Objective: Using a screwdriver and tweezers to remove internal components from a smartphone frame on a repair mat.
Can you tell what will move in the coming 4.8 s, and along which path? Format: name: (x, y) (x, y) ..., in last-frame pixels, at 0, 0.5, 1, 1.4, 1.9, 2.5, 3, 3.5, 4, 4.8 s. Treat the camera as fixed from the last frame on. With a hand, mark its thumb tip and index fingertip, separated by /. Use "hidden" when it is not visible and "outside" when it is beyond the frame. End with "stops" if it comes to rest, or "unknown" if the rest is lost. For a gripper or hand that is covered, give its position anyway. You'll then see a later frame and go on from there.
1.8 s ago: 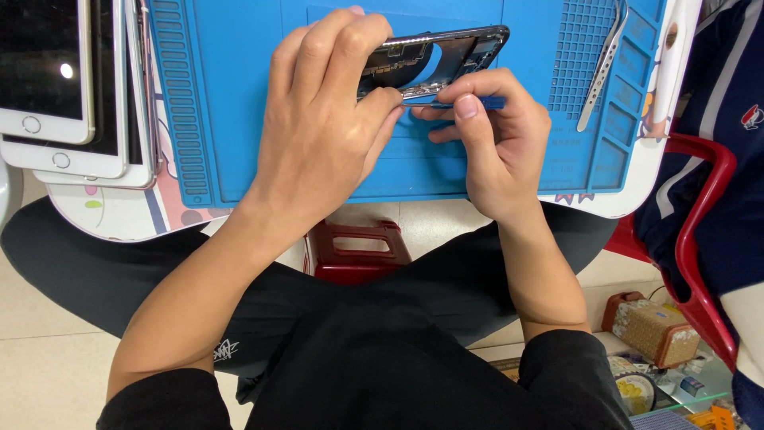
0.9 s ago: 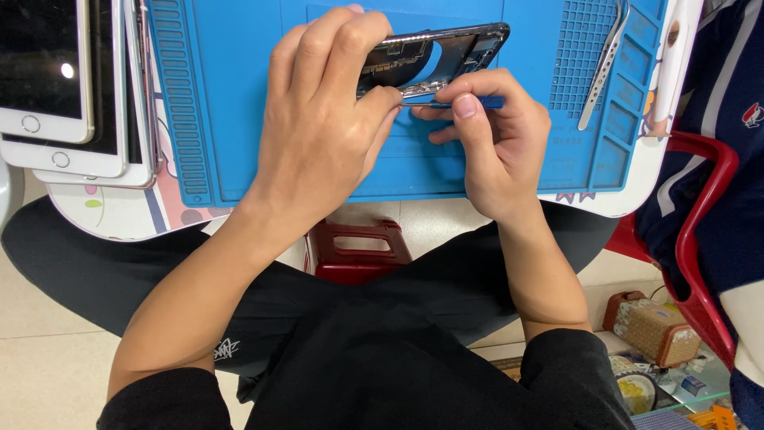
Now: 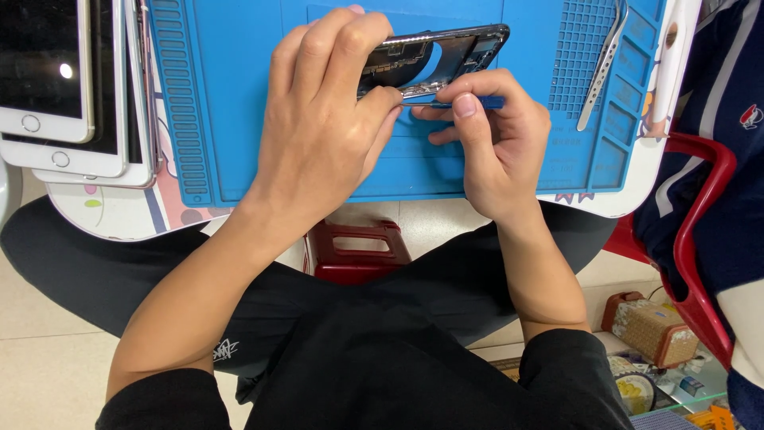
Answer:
small blue screwdriver: (455, 103) (456, 103) (454, 102) (497, 93) (511, 98) (475, 67) (463, 55) (460, 55) (456, 55) (431, 58)
left hand: (399, 84)/(382, 96) (399, 82)/(383, 96) (402, 85)/(384, 94) (399, 83)/(383, 99) (392, 70)/(381, 101) (389, 67)/(380, 99) stops
right hand: (462, 97)/(446, 96) (464, 96)/(446, 96) (462, 94)/(447, 94) (519, 81)/(504, 80) (530, 90)/(557, 42) (452, 59)/(506, 56) (438, 46)/(478, 50) (432, 48)/(471, 59) (430, 47)/(466, 56) (436, 38)/(439, 41)

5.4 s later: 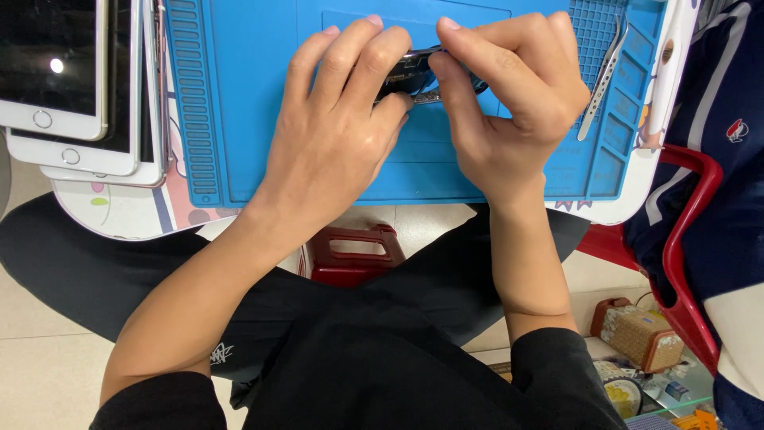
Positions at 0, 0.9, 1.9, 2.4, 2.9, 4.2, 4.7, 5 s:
left hand: (392, 78)/(385, 109) (397, 83)/(389, 106) (401, 82)/(391, 103) (403, 91)/(397, 101) (402, 93)/(395, 102) (399, 91)/(391, 100) (401, 90)/(403, 91) (396, 89)/(411, 94)
right hand: (444, 42)/(444, 28) (444, 37)/(438, 37) (441, 41)/(435, 28) (448, 49)/(439, 27) (449, 40)/(435, 26) (420, 33)/(417, 32) (618, 41)/(641, 4) (626, 52)/(621, 26)

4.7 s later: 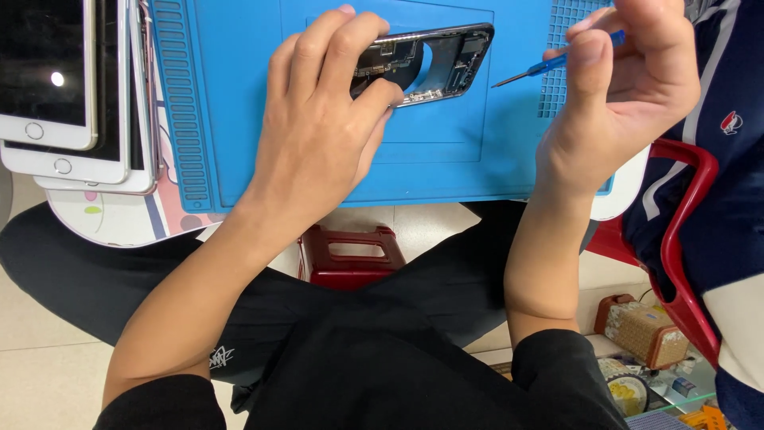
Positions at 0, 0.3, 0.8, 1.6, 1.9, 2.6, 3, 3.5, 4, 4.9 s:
small blue screwdriver: (556, 62) (559, 74) (544, 94) hidden hidden (447, 135) (514, 120) (563, 16) outside outside
curved metal tweezers: (591, 73) (591, 73) (591, 73) (591, 73) (591, 73) (591, 73) (591, 73) (591, 73) (591, 73) outside
left hand: (387, 92)/(389, 92) (382, 90)/(397, 95) (384, 84)/(387, 95) (381, 80)/(387, 97) (383, 77)/(392, 101) (393, 73)/(398, 94) (391, 70)/(401, 87) (386, 81)/(398, 94) (383, 82)/(401, 89) (378, 84)/(406, 89)
right hand: (593, 37)/outside (602, 47)/(598, 22) (586, 66)/(559, 46) (438, 105)/(423, 101) (440, 107)/(427, 101) (434, 113)/(422, 96) (483, 112)/(469, 94) outside outside outside

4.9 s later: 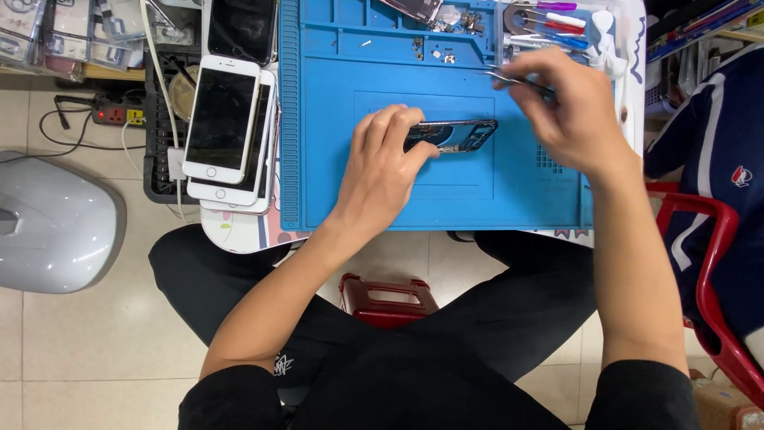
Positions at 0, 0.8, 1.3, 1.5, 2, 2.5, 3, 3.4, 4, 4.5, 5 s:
curved metal tweezers: (534, 85) (413, 40) (513, 102) (503, 146) (489, 164) (493, 164) (482, 168) (485, 172) (473, 176) (469, 178) (468, 179)
tiny silver metal part: (366, 43) (361, 49) (455, 95) (450, 140) (443, 157) hidden hidden hidden hidden hidden hidden
left hand: (412, 147)/(431, 149) (420, 148)/(427, 151) (421, 151)/(431, 140) (432, 157)/(436, 138) (434, 157)/(434, 153) (430, 155)/(425, 156) (432, 156)/(428, 152) (437, 158)/(437, 166) (429, 156)/(427, 162) stops
right hand: (514, 86)/(508, 71) (400, 41)/(396, 40) (499, 98)/(498, 95) (480, 143)/(480, 142) (468, 161)/(466, 159) (476, 160)/(475, 158) (469, 162)/(466, 164) (464, 167)/(460, 165) (468, 165)/(465, 168) (466, 167)/(461, 170) (462, 170)/(458, 171)

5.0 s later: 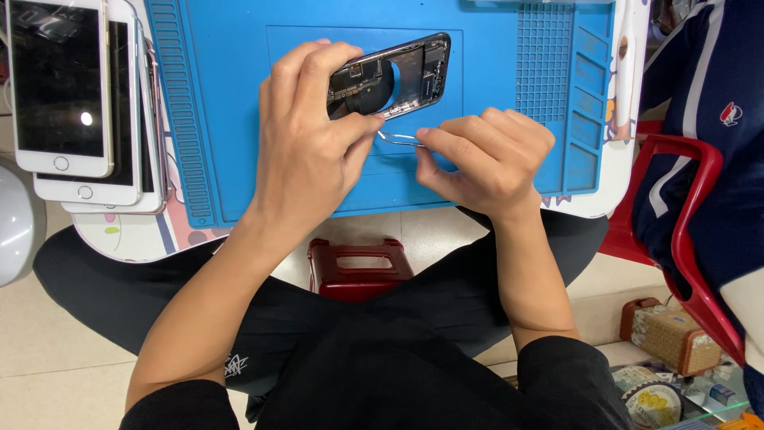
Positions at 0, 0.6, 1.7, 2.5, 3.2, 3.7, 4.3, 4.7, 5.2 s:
black smartphone frame: (372, 80) (370, 81) (376, 81) (379, 82) (381, 86) (379, 101) (377, 105) (377, 105) (368, 101)
curved metal tweezers: (434, 143) (433, 139) (467, 123) (461, 130) (464, 124) (486, 106) (475, 123) (475, 123) (597, 103)
left hand: (379, 113)/(373, 120) (378, 114)/(374, 122) (355, 109)/(376, 112) (368, 96)/(383, 106) (373, 92)/(380, 113) (362, 90)/(372, 117) (403, 102)/(388, 115) (397, 102)/(388, 111) (391, 99)/(379, 120)
right hand: (426, 132)/(421, 134) (428, 124)/(421, 131) (457, 102)/(439, 115) (443, 107)/(433, 120) (454, 114)/(454, 115) (449, 98)/(453, 76) (439, 106)/(437, 102) (438, 106)/(436, 102) (599, 105)/(599, 57)

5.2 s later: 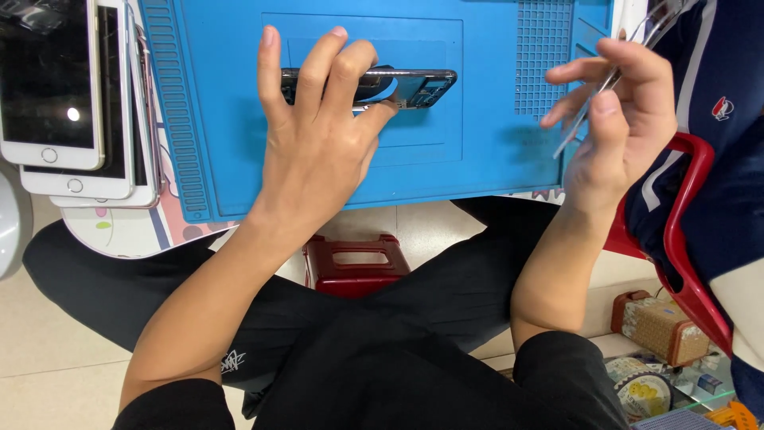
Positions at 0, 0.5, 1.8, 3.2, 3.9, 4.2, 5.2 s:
curved metal tweezers: (600, 91) (608, 88) (467, 130) (452, 158) (445, 159) (446, 160) (476, 114)
right hand: (603, 93)/(603, 44) (576, 82)/(551, 82) (444, 124)/(432, 128) (430, 138)/(425, 142) (428, 141)/(420, 145) (427, 142)/(420, 143) (457, 100)/(445, 111)

